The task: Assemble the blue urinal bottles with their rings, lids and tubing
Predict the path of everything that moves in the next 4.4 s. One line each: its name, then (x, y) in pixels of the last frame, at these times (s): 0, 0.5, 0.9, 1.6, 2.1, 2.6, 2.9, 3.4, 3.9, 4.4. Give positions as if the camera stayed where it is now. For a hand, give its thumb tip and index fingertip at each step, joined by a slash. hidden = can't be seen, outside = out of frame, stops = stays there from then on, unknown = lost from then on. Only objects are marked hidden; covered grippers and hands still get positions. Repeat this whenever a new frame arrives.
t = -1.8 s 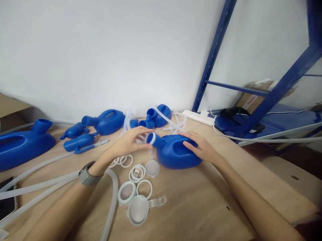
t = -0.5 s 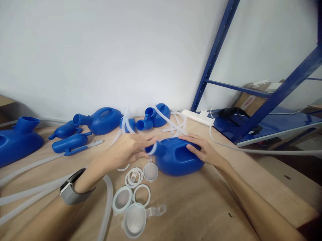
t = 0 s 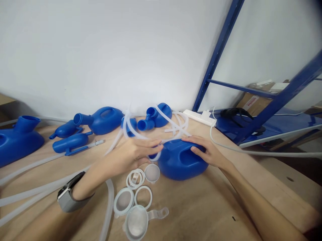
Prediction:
large blue urinal bottle: (182, 160) (183, 160) (183, 160) (184, 159) (185, 160) (192, 156) (191, 152) (199, 155) stops
white bottle sealing ring: (155, 155) (156, 154) (155, 154) (159, 157) (159, 157) (166, 147) (166, 140) stops
white cup sealing ring: (137, 177) (137, 177) (137, 177) (137, 177) (137, 177) (137, 177) (138, 175) (130, 171) (131, 147) hidden
left hand: (151, 159)/(166, 148) (153, 163)/(164, 142) (154, 164)/(164, 142) (160, 136)/(172, 135) (171, 166)/(184, 135) (136, 166)/(141, 154) (137, 185)/(140, 174) (128, 172)/(134, 171) (135, 147)/(138, 145) (137, 139)/(131, 144)
right hand: (189, 148)/(181, 140) (189, 148)/(182, 140) (189, 148)/(182, 140) (189, 149)/(181, 141) (189, 149)/(181, 141) (198, 142)/(194, 140) (198, 137)/(194, 130) (146, 177)/(137, 167) (146, 179)/(138, 174) (144, 182)/(140, 175)

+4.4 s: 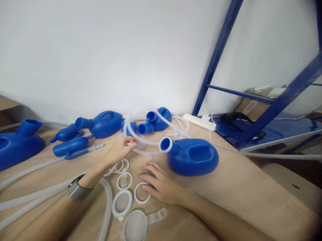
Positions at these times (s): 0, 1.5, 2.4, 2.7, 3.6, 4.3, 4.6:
small blue receiver cup with hook: (146, 129) (149, 157) (156, 153) (155, 153) (155, 160) (159, 160) (160, 159)
white cup sealing ring: hidden hidden (142, 144) (140, 148) (143, 159) (149, 161) (149, 161)
left hand: (137, 143)/(131, 147) (146, 152)/(144, 138) (144, 144)/(145, 131) (140, 155)/(145, 136) (142, 167)/(149, 146) (143, 162)/(158, 150) (143, 163)/(159, 151)
right hand: (143, 187)/(139, 180) (152, 173)/(150, 146) (160, 156)/(156, 145) (161, 156)/(157, 145) (157, 167)/(156, 148) (164, 159)/(158, 149) (164, 158)/(160, 149)

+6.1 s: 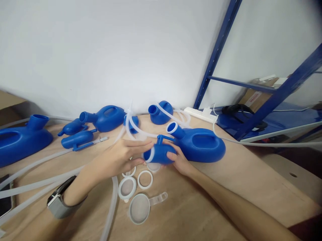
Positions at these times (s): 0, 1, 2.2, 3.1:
white cup sealing ring: (151, 155) (147, 153) (149, 148) (151, 145)
translucent lid with strap: (153, 166) (153, 166) hidden (147, 144)
left hand: (144, 158)/(157, 145) (154, 159)/(149, 159) unknown
right hand: (164, 153)/(159, 143) (159, 161)/(159, 143) (164, 151)/(161, 140) (165, 148)/(162, 138)

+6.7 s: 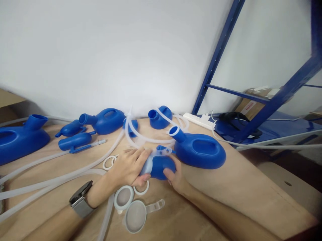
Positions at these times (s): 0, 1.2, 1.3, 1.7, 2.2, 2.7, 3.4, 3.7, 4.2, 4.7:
small blue receiver cup with hook: (162, 167) (164, 165) (165, 169) (161, 165) (159, 172) (158, 171) (162, 172) stops
translucent lid with strap: (147, 166) (146, 165) (151, 171) (148, 167) (147, 178) (147, 166) hidden hidden hidden hidden
left hand: (148, 175)/(153, 150) (153, 166)/(152, 148) (156, 170)/(156, 147) (151, 165)/(161, 149) (151, 176)/(162, 161) (158, 159)/(158, 160) (157, 165)/(162, 165) (157, 165)/(163, 165) (157, 163)/(164, 161) (159, 161)/(166, 162)

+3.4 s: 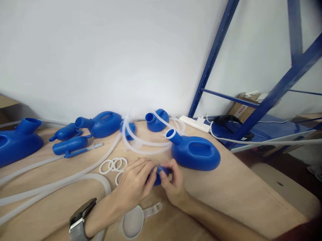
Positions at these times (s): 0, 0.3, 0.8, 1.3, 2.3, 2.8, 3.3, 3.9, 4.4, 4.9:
small blue receiver cup with hook: (158, 175) (159, 175) (159, 174) (159, 177) (159, 171) (149, 154) (143, 151) (147, 154) stops
translucent lid with strap: hidden hidden hidden hidden (150, 174) (137, 152) (130, 147) (135, 155) stops
left hand: (154, 168)/(159, 168) (154, 168)/(160, 168) (154, 167)/(160, 164) (156, 164)/(162, 165) (159, 172)/(164, 160) (147, 158)/(142, 143) (141, 149)/(136, 143) (130, 140)/(130, 141) (114, 146)/(116, 139) (129, 125)/(122, 123)
right hand: (159, 171)/(160, 169) (159, 172)/(160, 170) (160, 171)/(161, 169) (161, 171)/(161, 168) (168, 157)/(165, 160) (158, 161)/(162, 144) (146, 188)/(140, 172) (153, 172)/(147, 165) (173, 145)/(170, 136) (182, 136)/(184, 137)

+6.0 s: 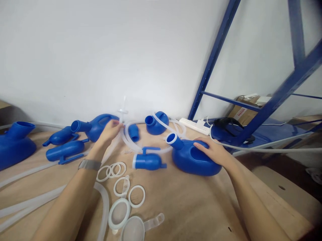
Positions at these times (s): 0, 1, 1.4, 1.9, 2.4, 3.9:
large blue urinal bottle: (196, 158) (194, 158) (194, 157) (193, 158) (191, 159) (189, 164)
white bottle sealing ring: (172, 138) (169, 138) (170, 138) (168, 139) (167, 140) (166, 150)
translucent tubing with strapped cap: (155, 151) (153, 143) (170, 120) (175, 99) (186, 111) (190, 109)
left hand: (124, 123)/(121, 123) (93, 90)/(96, 94) (140, 127)/(146, 127) (147, 135)/(155, 134) (158, 139)/(163, 137) (160, 155)/(173, 142)
right hand: (194, 142)/(193, 142) (193, 142)/(191, 143) (192, 142)/(192, 143) (190, 143)/(190, 144) (189, 145)/(188, 144) (185, 149)/(184, 150)

